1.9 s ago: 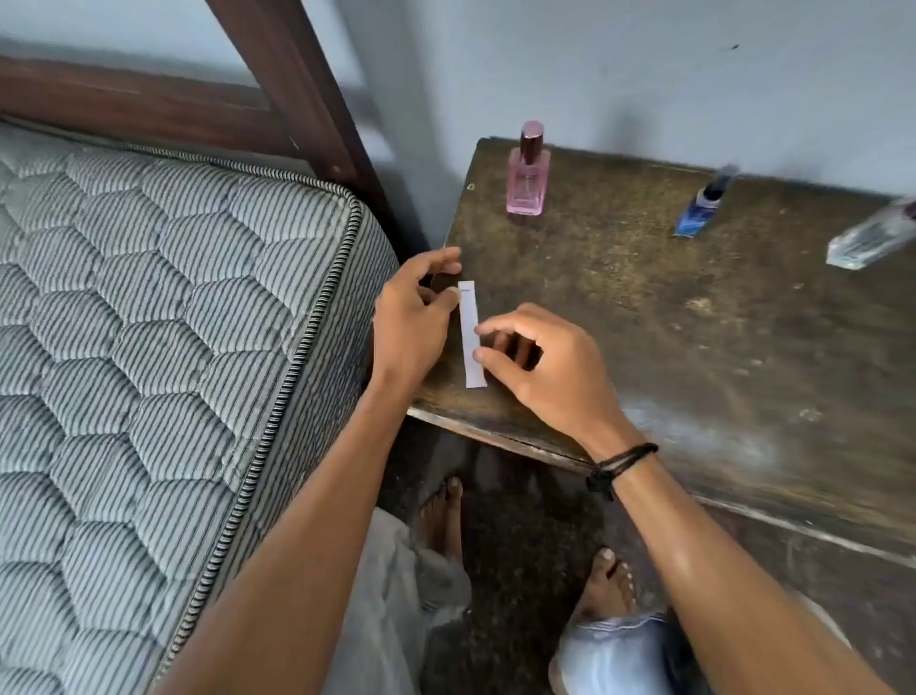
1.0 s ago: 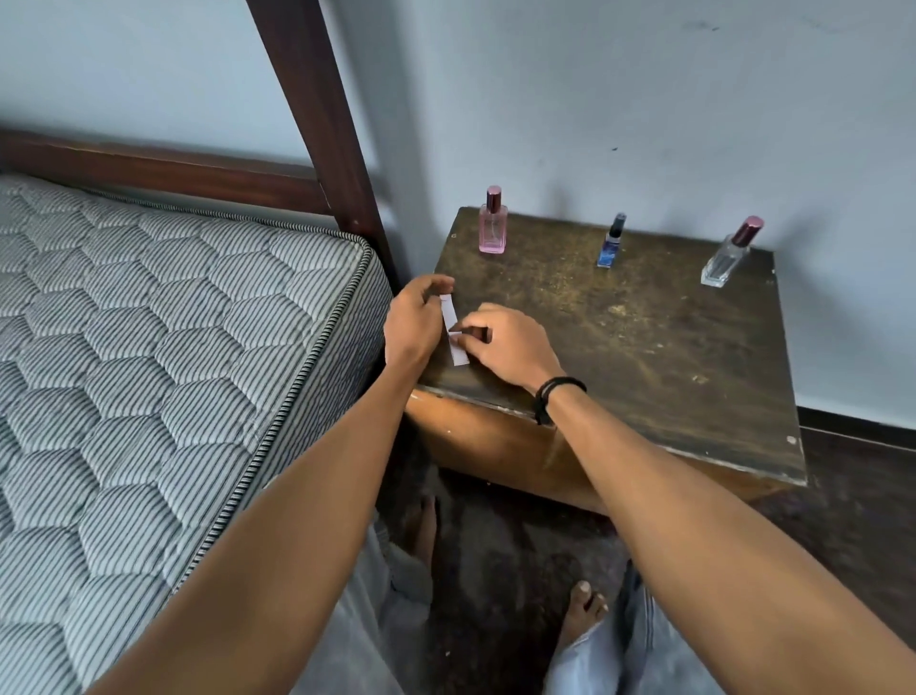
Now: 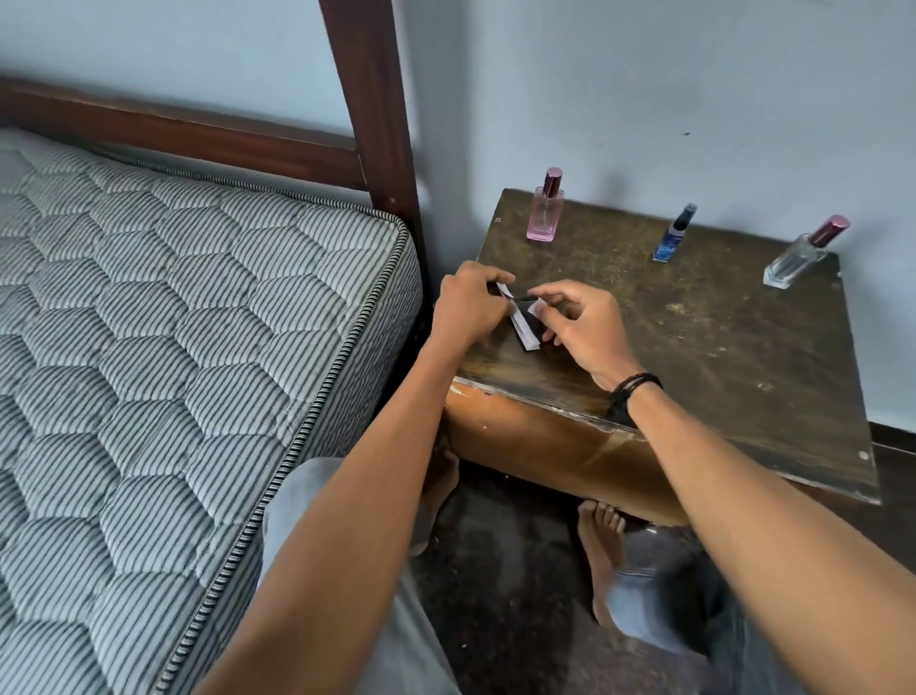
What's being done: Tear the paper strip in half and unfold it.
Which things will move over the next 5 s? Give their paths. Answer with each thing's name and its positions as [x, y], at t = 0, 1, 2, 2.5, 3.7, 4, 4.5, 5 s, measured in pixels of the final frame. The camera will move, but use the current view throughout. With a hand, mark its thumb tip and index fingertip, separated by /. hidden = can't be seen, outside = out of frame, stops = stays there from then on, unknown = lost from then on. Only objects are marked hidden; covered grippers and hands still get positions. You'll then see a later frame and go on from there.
white paper strip: [525, 301] [530, 301] [544, 305] [554, 299] [555, 300] [556, 300] [590, 284] [555, 304]
left hand: [513, 305]/[512, 282] [506, 304]/[510, 283] [519, 299]/[517, 294] [530, 314]/[523, 310] [526, 313]/[519, 310] [526, 313]/[519, 311] [525, 309]/[515, 306] [508, 297]/[496, 286]
right hand: [541, 308]/[529, 297] [544, 303]/[545, 285] [518, 313]/[529, 284] [552, 296]/[548, 301] [562, 292]/[555, 298] [563, 292]/[555, 297] [599, 283]/[589, 288] [569, 302]/[559, 305]

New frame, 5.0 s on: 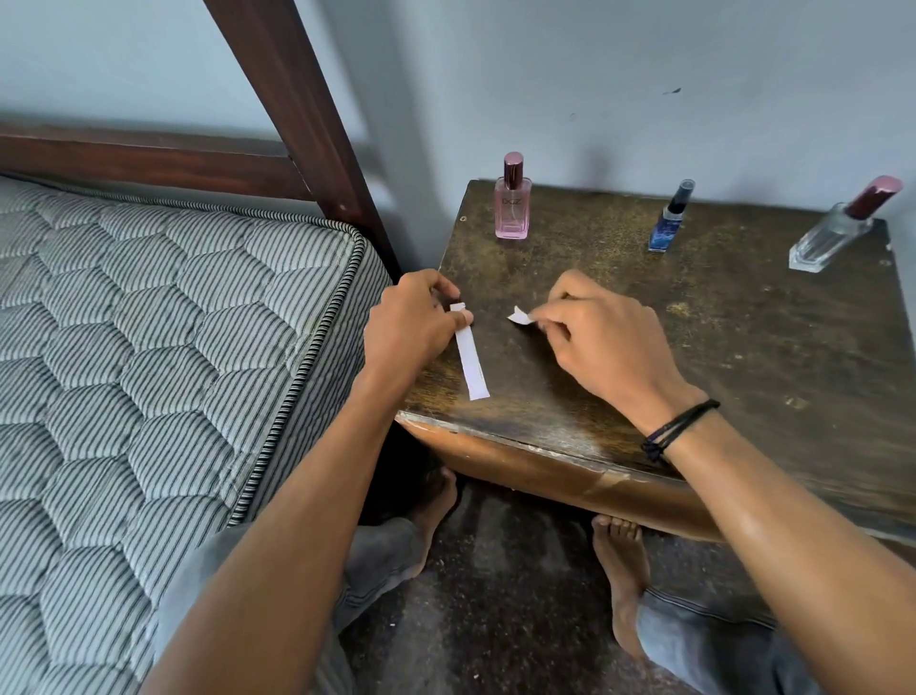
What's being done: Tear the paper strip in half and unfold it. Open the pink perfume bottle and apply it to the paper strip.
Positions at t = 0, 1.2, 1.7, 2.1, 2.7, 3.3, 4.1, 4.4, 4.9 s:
white paper strip: [527, 318] [546, 340] [543, 345] [543, 342] [546, 323] [545, 317] [531, 335] stops
left hand: [474, 311]/[459, 300] [508, 304]/[512, 298] [517, 320]/[518, 313] [513, 302]/[513, 295] [520, 306]/[509, 303] [518, 289]/[517, 289] [505, 288]/[502, 272] [504, 281]/[501, 274] [500, 277]/[500, 270]
right hand: [542, 315]/[532, 318] [575, 274]/[559, 276] [558, 370]/[568, 350] [566, 351]/[574, 340] [557, 348]/[566, 339] [561, 343]/[564, 318] [547, 280]/[565, 281] [534, 239]/[551, 222] [502, 215]/[514, 192]

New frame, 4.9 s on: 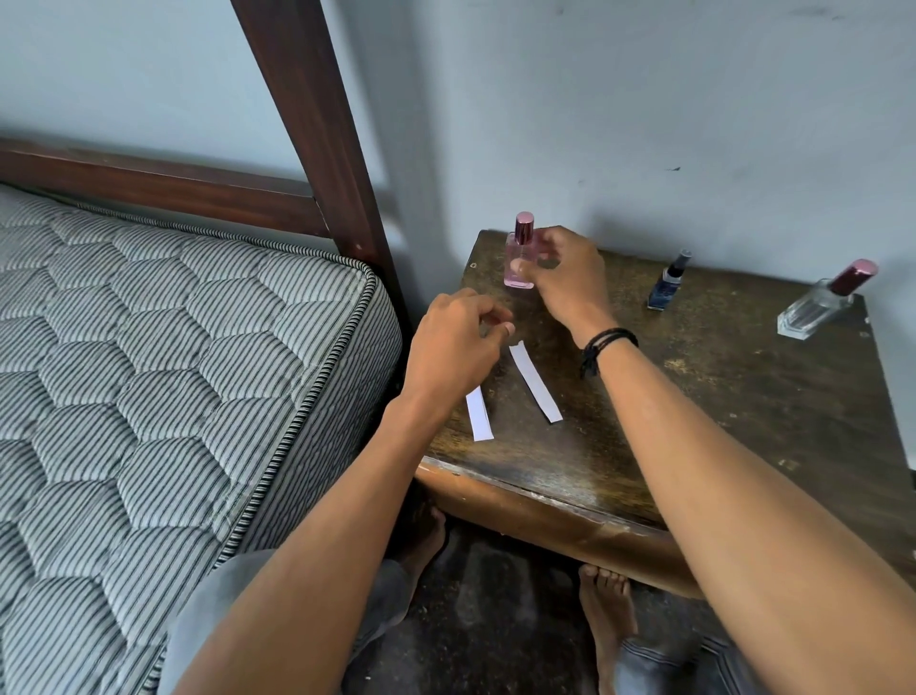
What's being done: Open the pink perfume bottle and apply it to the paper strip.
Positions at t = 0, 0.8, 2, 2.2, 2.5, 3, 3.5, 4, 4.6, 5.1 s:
white paper strip: [535, 381] [535, 381] [535, 381] [535, 381] [535, 381] [535, 381] [535, 381] [547, 387] [557, 393] [558, 394]
pink glass perfume bottle: [520, 262] [562, 325] [581, 346] [587, 346] [608, 340] [625, 333] [601, 343] [604, 352] [637, 374] [608, 391]
metallic pink perfume cap: [524, 228] [584, 287] [530, 250] [511, 275] [507, 306] [505, 320] stops
left hand: [509, 324]/[509, 318] [552, 298]/[550, 273] [532, 259]/[532, 251] [523, 285]/[510, 271] [512, 312]/[504, 297] [517, 335]/[505, 301] [508, 344]/[505, 342] [520, 349]/[517, 354] [542, 353]/[549, 352] [543, 353]/[545, 356]
right hand: [512, 266]/[523, 245] [554, 320]/[567, 298] [566, 344]/[570, 315] [572, 335]/[579, 314] [586, 324]/[606, 313] [577, 339]/[623, 311] [562, 361]/[598, 320] [561, 358]/[565, 305] [607, 344]/[602, 309] [573, 399]/[569, 359]

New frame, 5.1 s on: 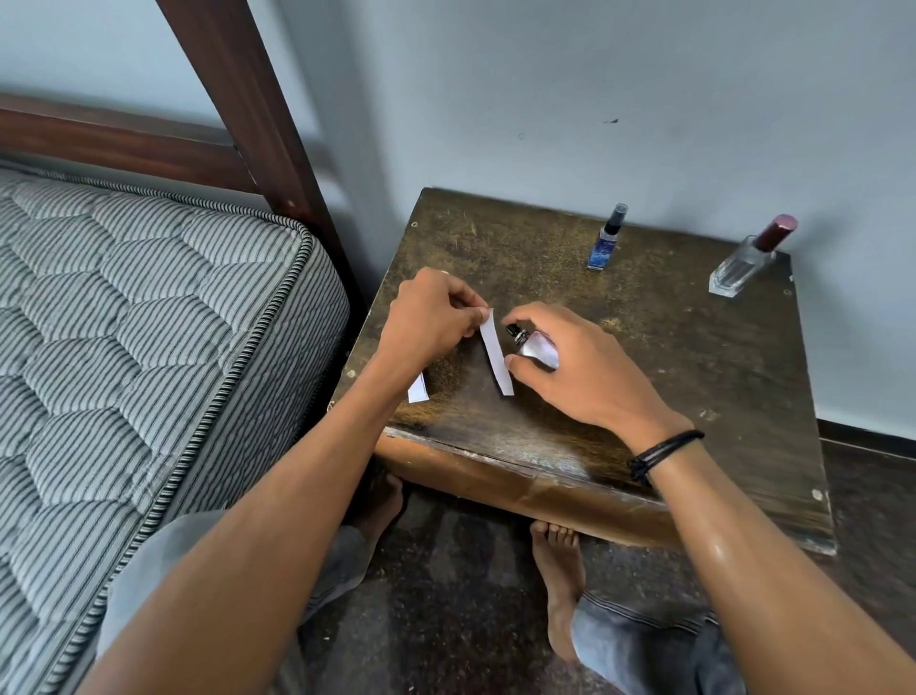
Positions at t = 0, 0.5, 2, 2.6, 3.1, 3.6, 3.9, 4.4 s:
white paper strip: [497, 354] [499, 353] [497, 351] [498, 351] [486, 347] [467, 346] [476, 342] [485, 345]
pink glass perfume bottle: [540, 348] [555, 359] [528, 354] [529, 351] [555, 342] stops
left hand: [482, 313]/[483, 316] [482, 317]/[484, 317] [484, 315]/[484, 315] [486, 314]/[486, 315] [478, 303]/[476, 305] [456, 303]/[455, 302] [456, 303]/[452, 306] [461, 306]/[458, 302]
right hand: [507, 358]/[504, 318] [524, 326]/[514, 311] [504, 363]/[498, 331] [504, 362]/[498, 331] [526, 349]/[519, 320] stops

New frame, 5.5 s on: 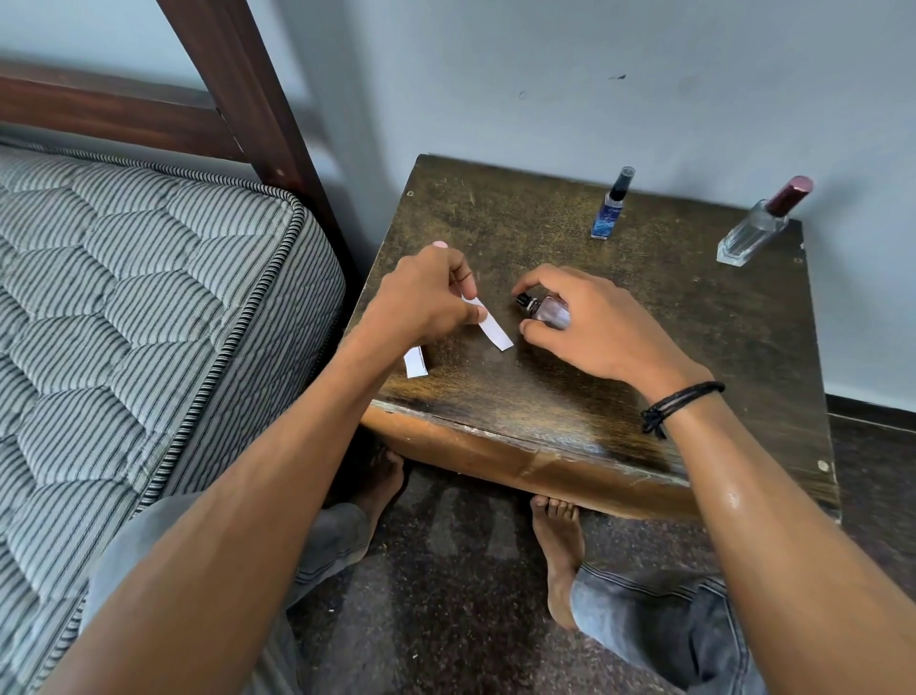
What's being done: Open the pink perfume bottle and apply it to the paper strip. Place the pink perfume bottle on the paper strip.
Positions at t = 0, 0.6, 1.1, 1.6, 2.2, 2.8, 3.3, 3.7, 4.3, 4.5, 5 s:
pink glass perfume bottle: [552, 312] [551, 302] [551, 302] [550, 299] [546, 292] [545, 288] [551, 283] [529, 261] [471, 242] [453, 242] [431, 238]
metallic pink perfume cap: [439, 246] [439, 246] [435, 253] [490, 260] [508, 271] [513, 252] [520, 243] [505, 204] [463, 186] [453, 196] [431, 195]
left hand: [485, 315]/[469, 301] [436, 279]/[418, 269] [440, 259]/[450, 244] [480, 263]/[482, 246] [496, 279]/[499, 259] [505, 258]/[505, 237] [511, 251]/[514, 230] [496, 236]/[486, 184] [478, 261]/[452, 196] [455, 263]/[448, 233] [431, 254]/[426, 225]
right hand: [520, 324]/[513, 293] [511, 306]/[518, 278] [509, 307]/[518, 282] [509, 300]/[518, 275] [505, 299]/[525, 266] [507, 281]/[526, 251] [511, 274]/[537, 239] [499, 244]/[528, 204] [451, 230]/[478, 191] [447, 238]/[468, 196] [468, 257]/[469, 222]

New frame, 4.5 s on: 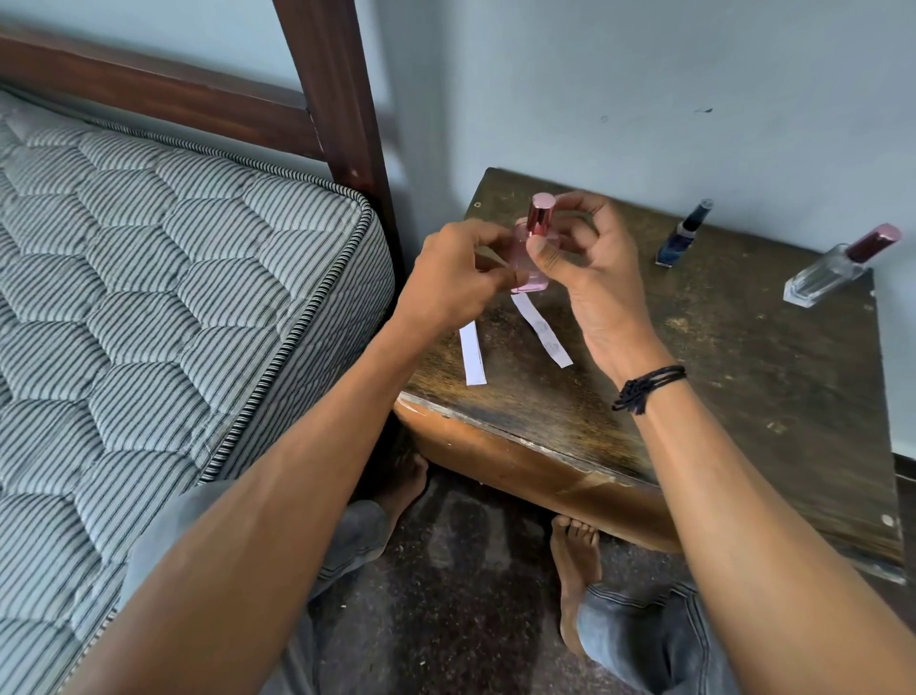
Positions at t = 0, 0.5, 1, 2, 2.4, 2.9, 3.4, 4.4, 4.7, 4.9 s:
white paper strip: [541, 328] [541, 328] [542, 330] [554, 295] [560, 264] [545, 245] [541, 234] [530, 232] stops
pink glass perfume bottle: [531, 258] [505, 251] [489, 253] stops
metallic pink perfume cap: [540, 214] [512, 210] [491, 216] stops
left hand: [526, 278]/[521, 248] [501, 267]/[498, 238] [484, 267]/[480, 241] [432, 265]/[453, 231] [437, 259]/[455, 241] [485, 257]/[494, 268] [572, 331]/[543, 274] [584, 320]/[529, 252] stops
right hand: [525, 253]/[551, 215] [537, 273]/[541, 239] [526, 291]/[519, 283] [564, 249]/[559, 246] [584, 223]/[581, 215] [571, 206]/[566, 201] [562, 200]/[555, 198] [546, 196]/[540, 201] stops

